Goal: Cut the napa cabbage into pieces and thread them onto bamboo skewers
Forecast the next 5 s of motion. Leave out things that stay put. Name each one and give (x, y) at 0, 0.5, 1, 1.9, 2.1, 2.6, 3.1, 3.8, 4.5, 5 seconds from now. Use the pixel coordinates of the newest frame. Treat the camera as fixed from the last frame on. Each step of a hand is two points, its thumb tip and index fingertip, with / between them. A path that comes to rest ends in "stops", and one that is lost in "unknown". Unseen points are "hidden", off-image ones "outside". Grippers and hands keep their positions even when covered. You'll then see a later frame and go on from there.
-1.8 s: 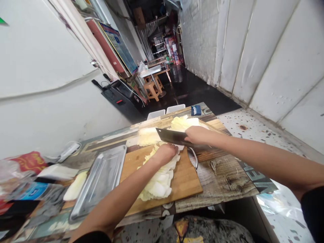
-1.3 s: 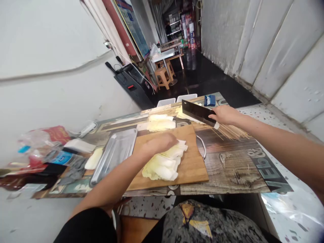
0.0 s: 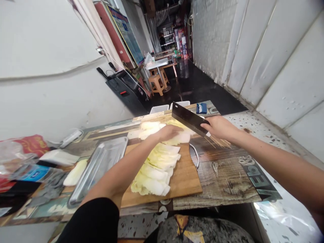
black cleaver: (188, 119) (187, 118) (191, 112) (181, 124) (176, 129) (172, 132) (172, 132) (178, 124) (176, 117) (180, 118)
napa cabbage leaf: (177, 138) (181, 135) (175, 138) (175, 136) (173, 138) (173, 140) (173, 140) (170, 141) (165, 149) (165, 149)
napa cabbage leaf: hidden hidden hidden hidden hidden (150, 134) (150, 134) (150, 134) (153, 132) (155, 130)
left hand: (178, 133)/(182, 131) (186, 139)/(184, 138) (172, 120)/(173, 121) (181, 142)/(179, 144) (180, 146)/(179, 145) (176, 145)/(178, 145) (177, 146)/(179, 146) (170, 148)/(172, 148) (151, 132)/(150, 128) (152, 134)/(153, 126)
right hand: (202, 124)/(206, 127) (201, 123)/(205, 127) (206, 120)/(210, 124) (196, 128)/(201, 130) (192, 131)/(196, 131) (186, 132)/(189, 132) (187, 133)/(190, 133) (189, 127)/(193, 127) (188, 121)/(193, 123) (193, 123)/(198, 125)

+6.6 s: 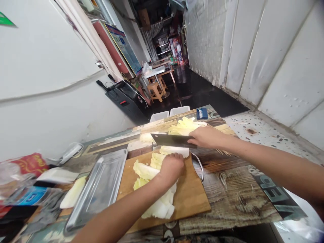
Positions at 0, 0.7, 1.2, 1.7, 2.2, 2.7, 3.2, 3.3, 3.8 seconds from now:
black cleaver: (172, 140) (174, 144) (174, 143) (174, 142) (173, 144) (182, 126) (184, 111) (184, 113) (188, 136)
napa cabbage leaf: (174, 151) (176, 153) (176, 154) (176, 154) (174, 154) (170, 153) (167, 157) stops
napa cabbage leaf: (148, 137) (148, 137) (148, 137) (148, 137) (148, 137) (148, 137) (148, 137) (156, 137) (158, 135)
left hand: (177, 163)/(178, 161) (179, 164)/(180, 160) (179, 163)/(179, 161) (179, 164)/(180, 161) (177, 163)/(178, 162) (164, 155)/(168, 157) (154, 152)/(157, 153) (151, 139)/(153, 137) (153, 137)/(158, 131)
right hand: (190, 141)/(193, 141) (190, 143)/(194, 142) (189, 142)/(195, 141) (188, 142)/(193, 141) (190, 147)/(195, 146) (191, 129)/(199, 134) (197, 120)/(198, 124) (198, 123)/(201, 128) (202, 138)/(206, 138)

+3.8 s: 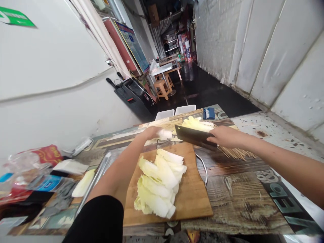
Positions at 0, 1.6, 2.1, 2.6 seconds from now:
black cleaver: (193, 136) hidden (176, 143) (188, 128)
napa cabbage leaf: (163, 134) hidden hidden (170, 160)

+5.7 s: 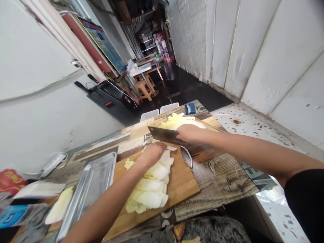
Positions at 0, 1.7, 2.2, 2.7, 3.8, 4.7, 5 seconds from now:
black cleaver: (165, 135) (124, 140) (127, 142) stops
wooden cutting board: (154, 185) (154, 185) (151, 182) (154, 177) (162, 186) (163, 184) (163, 184)
bamboo skewer: hidden hidden hidden (214, 111) (192, 241) hidden hidden
napa cabbage strip: hidden hidden (166, 141) (166, 141) (166, 141) (185, 138) (174, 129)
right hand: (177, 138)/(181, 138) (139, 136)/(142, 134) (207, 120)/(208, 116) (220, 113)/(218, 115) (218, 220)/(201, 203) (192, 140)/(187, 130) (180, 134)/(181, 125)

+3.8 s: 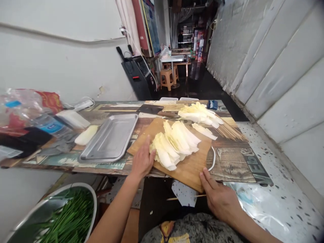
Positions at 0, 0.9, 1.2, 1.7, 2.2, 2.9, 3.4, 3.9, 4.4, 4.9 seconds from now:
wooden cutting board: (171, 153) (173, 152) (172, 152) (174, 153) (179, 153) (182, 158) stops
bamboo skewer: (186, 197) hidden hidden hidden hidden hidden hidden (201, 118) (197, 122) (195, 123)
napa cabbage strip: (204, 131) (205, 123) (197, 113) (193, 116) (193, 116) (193, 116) hidden hidden hidden hidden
napa cabbage piece: hidden hidden hidden hidden hidden (182, 131) (182, 131) (170, 117) (176, 128) (176, 128)
left hand: (154, 149)/(148, 136) (148, 145)/(143, 132) (149, 145)/(145, 133) (150, 138)/(146, 128) (179, 145)/(183, 145) (176, 144)/(184, 147) (179, 138)/(186, 134) (169, 98)/(170, 101) (182, 114)/(179, 117) (182, 115)/(180, 118)
right hand: (214, 190)/(202, 176) (210, 127)/(208, 118) (202, 118)/(204, 112) (199, 132)/(199, 134) (204, 132)/(199, 131) (203, 133)/(197, 130) (203, 133)/(197, 130) (211, 122)/(204, 119) (213, 128)/(202, 123) (210, 131)/(200, 126)

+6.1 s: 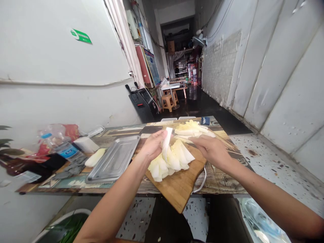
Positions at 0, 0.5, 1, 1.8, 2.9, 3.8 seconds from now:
bamboo skewer: (183, 137) (185, 139) (188, 141) (192, 182) (193, 179) (212, 182)
napa cabbage piece: (167, 143) (169, 143) (173, 146) (176, 190) (179, 185) (203, 191)
left hand: (170, 131)/(170, 133) (173, 133)/(174, 135) (174, 140)/(175, 136) (181, 180)/(184, 186) (187, 178)/(192, 183) (210, 184)/(214, 188)
right hand: (195, 143)/(188, 140) (196, 144)/(189, 141) (200, 145)/(192, 143) (211, 189)/(198, 182) (206, 185)/(192, 180) (218, 182)/(210, 188)

